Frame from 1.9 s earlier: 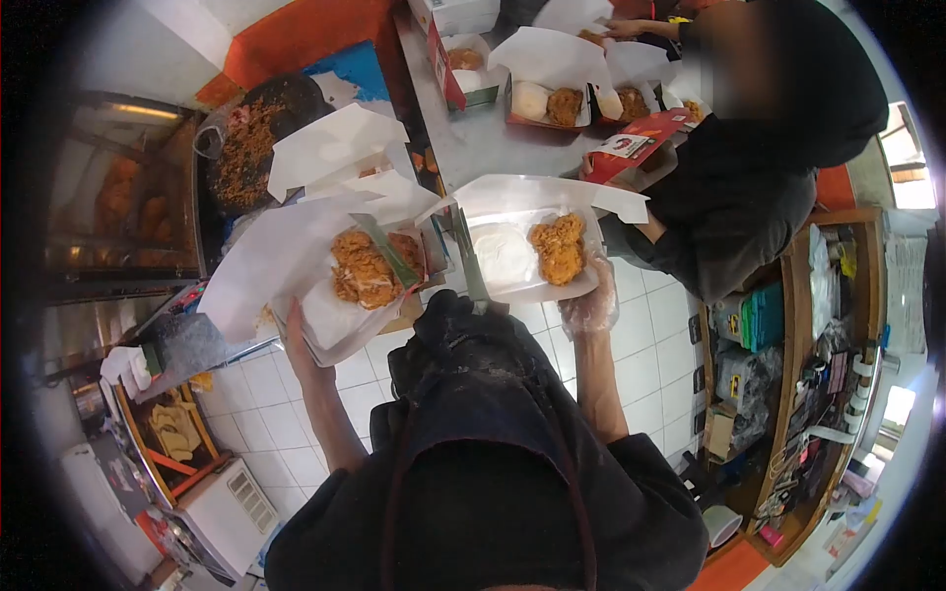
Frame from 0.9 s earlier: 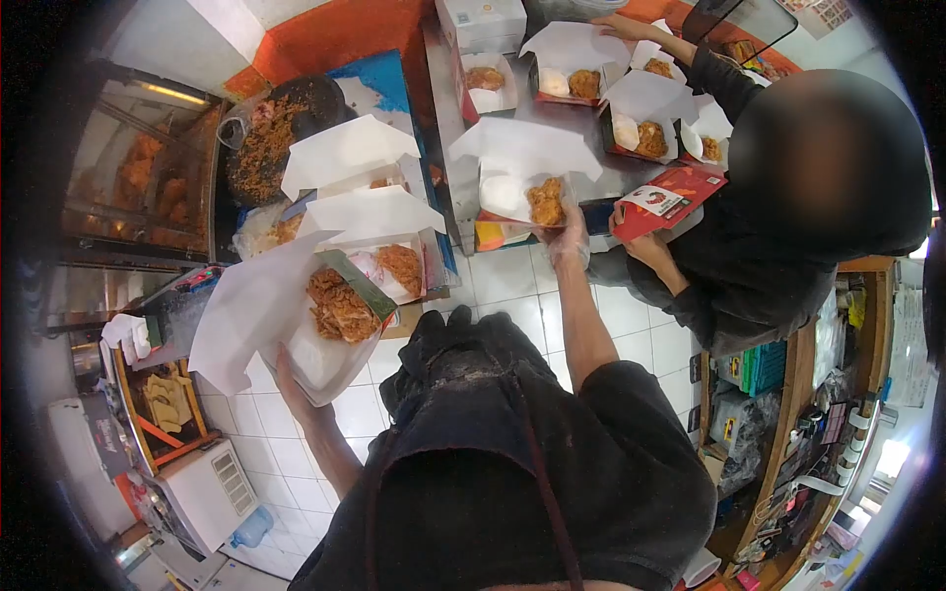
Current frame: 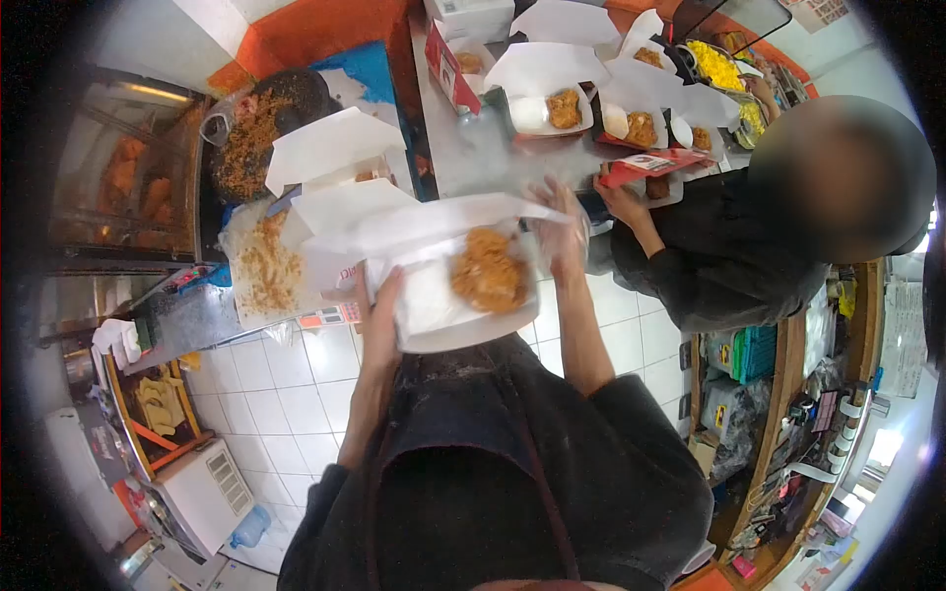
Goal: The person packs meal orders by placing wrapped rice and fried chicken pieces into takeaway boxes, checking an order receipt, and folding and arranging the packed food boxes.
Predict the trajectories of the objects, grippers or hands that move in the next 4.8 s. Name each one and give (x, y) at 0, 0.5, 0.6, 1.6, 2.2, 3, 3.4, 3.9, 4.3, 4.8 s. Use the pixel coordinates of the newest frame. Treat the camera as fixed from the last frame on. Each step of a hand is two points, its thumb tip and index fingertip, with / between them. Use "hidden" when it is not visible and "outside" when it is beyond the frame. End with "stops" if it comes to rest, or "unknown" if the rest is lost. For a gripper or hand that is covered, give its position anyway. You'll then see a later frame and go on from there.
takeaway box with white rice and smashed fried chicken: (461, 284) (510, 219) (511, 208) (477, 146) stops
takeaway box with white rice and crispy fried chicken: hidden hidden hidden hidden (129, 361) (135, 353) (142, 363) (170, 388) (312, 401) (544, 312)
left hand: (395, 285)/(374, 270) (478, 210)/(459, 199) (476, 198)/(458, 188) (457, 188)/(438, 184) (169, 385)/(173, 380) (143, 363)/(146, 363) (139, 371)/(144, 363) (169, 387)/(173, 365) (290, 374)/(300, 341) (523, 311)/(523, 276)
right hand: (564, 191)/(548, 178) (559, 213)/(563, 205) (556, 198)/(557, 190) (487, 209)/(488, 194) (372, 372)/(376, 362) (147, 338)/(155, 318) (151, 339)/(168, 330) (183, 387)/(202, 357) (393, 428)/(408, 393) (573, 319)/(603, 314)

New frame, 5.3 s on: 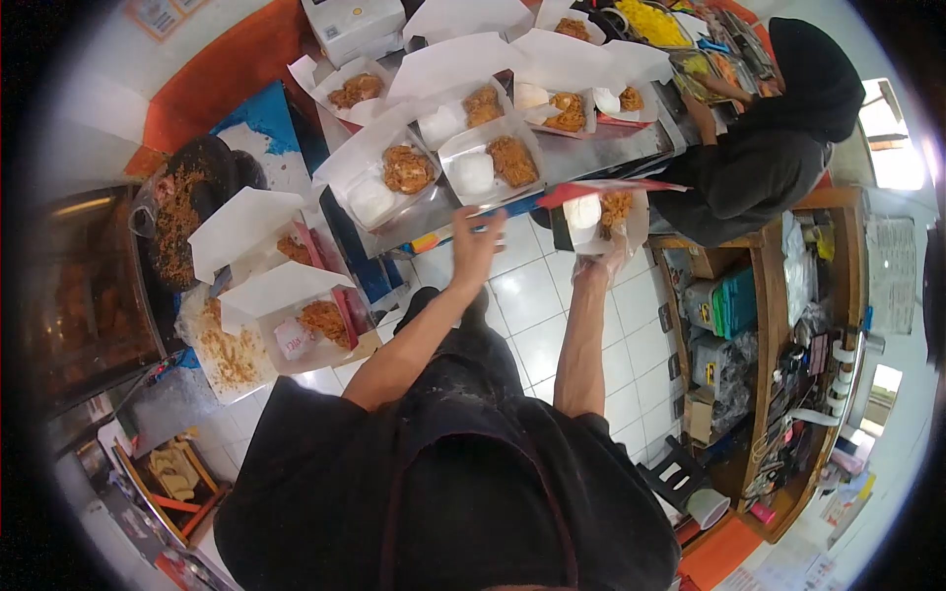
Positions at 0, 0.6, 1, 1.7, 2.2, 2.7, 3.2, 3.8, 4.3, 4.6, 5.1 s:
takeaway box with white rice and crispy fried chicken: (599, 216) (565, 140) stops
takeaway box with pink-printed wrapped rice and fried chicken: (127, 440) (127, 440) (127, 440) (127, 440) (127, 440) (128, 435) (148, 461) (238, 479) (371, 460) (451, 406) (564, 246)
left hand: (509, 217)/(486, 205) (456, 190)/(439, 192) (485, 287)/(487, 277) (229, 519)/(231, 508) (163, 506)/(166, 500) (122, 437)/(128, 435) (142, 466)/(138, 454) (213, 462)/(215, 436) (329, 478)/(324, 422) (386, 435)/(390, 370) (416, 259)/(409, 244)
right hand: (616, 225)/(625, 216) (589, 153)/(607, 155) (514, 258)/(513, 249) (270, 502)/(265, 490) (158, 460)/(156, 442) (128, 434)/(131, 427) (155, 462)/(155, 455) (251, 509)/(259, 490) (383, 470)/(397, 440) (482, 409)/(480, 380) (581, 248)/(576, 231)

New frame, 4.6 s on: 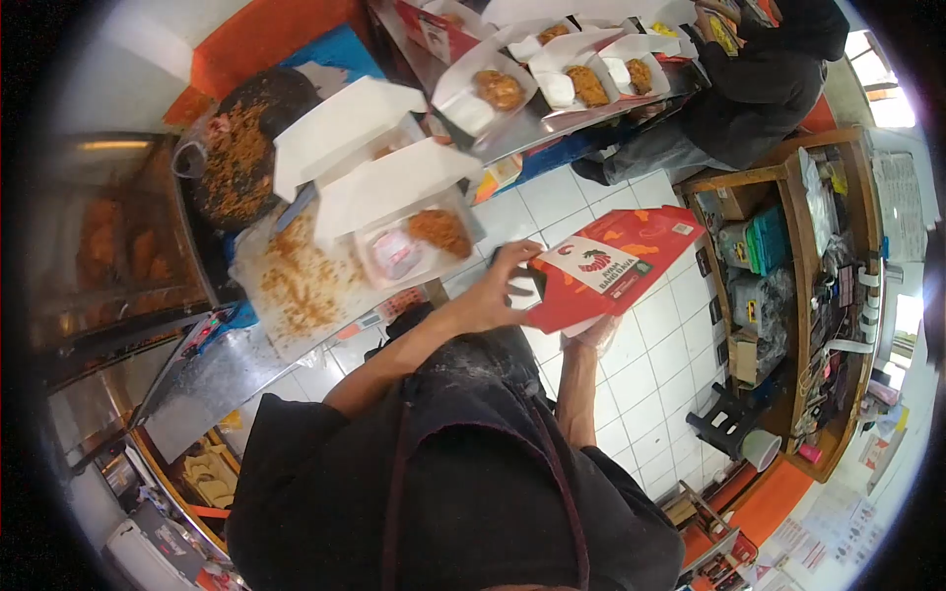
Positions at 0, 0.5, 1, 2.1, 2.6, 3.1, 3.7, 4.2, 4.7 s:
takeaway box with pink-printed wrapped rice and fried chicken: (594, 288) (652, 152) (611, 75) (616, 69) (618, 76) (624, 76) (708, 95) (685, 74) (685, 74)
left hand: (540, 322)/(538, 248) (544, 150)/(532, 140) (526, 166)/(509, 158) (527, 216)/(524, 206) (618, 76)/(577, 57) (622, 81)/(585, 57) (709, 95)/(684, 68) (682, 183)/(671, 176) (560, 277)/(548, 259)
right hand: (624, 287)/(607, 269) (672, 147)/(659, 139) (623, 76)/(614, 78) (649, 82)/(641, 94) (627, 99)/(638, 93) (647, 98)/(656, 93) (722, 113)/(730, 114) (700, 92)/(697, 98) (568, 220)/(560, 205)

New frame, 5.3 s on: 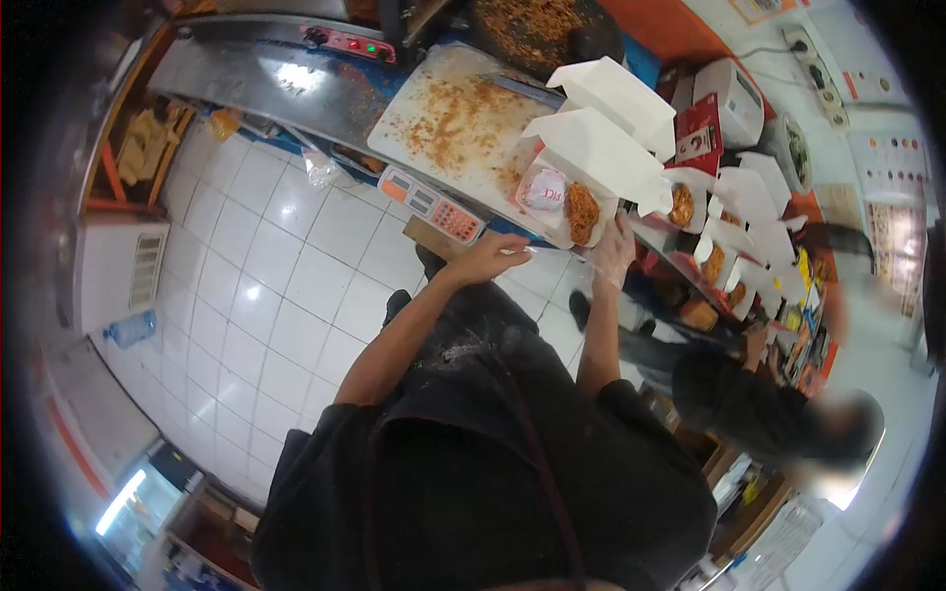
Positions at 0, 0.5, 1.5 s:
left hand: (526, 259)/(526, 239) (362, 174)/(370, 169) (293, 100)/(302, 97)
right hand: (608, 222)/(615, 213) (612, 152)/(640, 125) (560, 107)/(578, 99)

